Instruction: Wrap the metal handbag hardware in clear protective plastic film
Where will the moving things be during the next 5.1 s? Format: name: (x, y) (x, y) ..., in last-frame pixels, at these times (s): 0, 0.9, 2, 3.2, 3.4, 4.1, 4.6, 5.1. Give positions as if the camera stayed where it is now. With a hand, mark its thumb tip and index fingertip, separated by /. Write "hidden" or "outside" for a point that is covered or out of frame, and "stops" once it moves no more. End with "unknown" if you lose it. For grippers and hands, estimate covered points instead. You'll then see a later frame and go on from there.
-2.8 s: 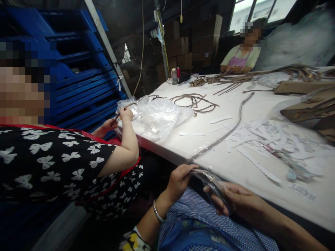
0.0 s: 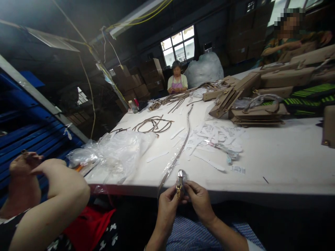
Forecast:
coiled strap in clear film with gold clasp: (181, 183) (182, 176) (176, 168) (192, 166) (193, 165) (187, 173) stops
white paper strip: hidden hidden (202, 149) (198, 185) (199, 185) (199, 191) (200, 176) (192, 175)
left hand: (184, 190)/(186, 184) (178, 185)/(185, 176) (177, 174)/(178, 170) (190, 172)/(190, 166) (191, 171)/(184, 158) (189, 181)/(190, 174) stops
right hand: (183, 184)/(180, 182) (197, 141)/(199, 139) (196, 145)/(196, 141) (191, 171)/(188, 166) (193, 170)/(190, 168) (192, 182)/(194, 181) (199, 183)/(202, 174) (198, 178)/(195, 178)

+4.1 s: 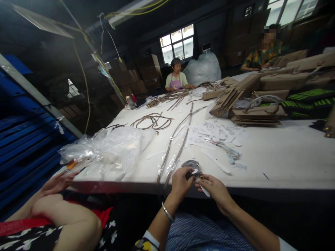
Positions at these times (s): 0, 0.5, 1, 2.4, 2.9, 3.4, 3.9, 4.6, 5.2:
white paper strip: (203, 188) (204, 173) (196, 172) (196, 173) (196, 169) (193, 168) hidden hidden hidden
right hand: (197, 179)/(198, 178) (204, 179)/(206, 171) (202, 174)/(199, 175) (196, 171)/(198, 179) (195, 170)/(194, 170) (192, 167)/(191, 168) (189, 165)/(189, 167) (188, 157)/(188, 159) (193, 158)/(190, 159)

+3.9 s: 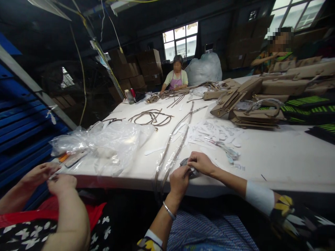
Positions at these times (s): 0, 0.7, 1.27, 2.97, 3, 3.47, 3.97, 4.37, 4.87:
thread snips with cloth-wrapped handle: (222, 146) (222, 146) (222, 146) (222, 146) (222, 146) (222, 146) (222, 146) (215, 141) (203, 172)
right hand: (189, 163)/(188, 165) (188, 155)/(188, 157) (194, 156)/(191, 157) (245, 135)/(240, 134) (238, 140)/(234, 139) (205, 169)/(199, 169) (225, 145)/(225, 142) (216, 142)/(217, 141) unknown

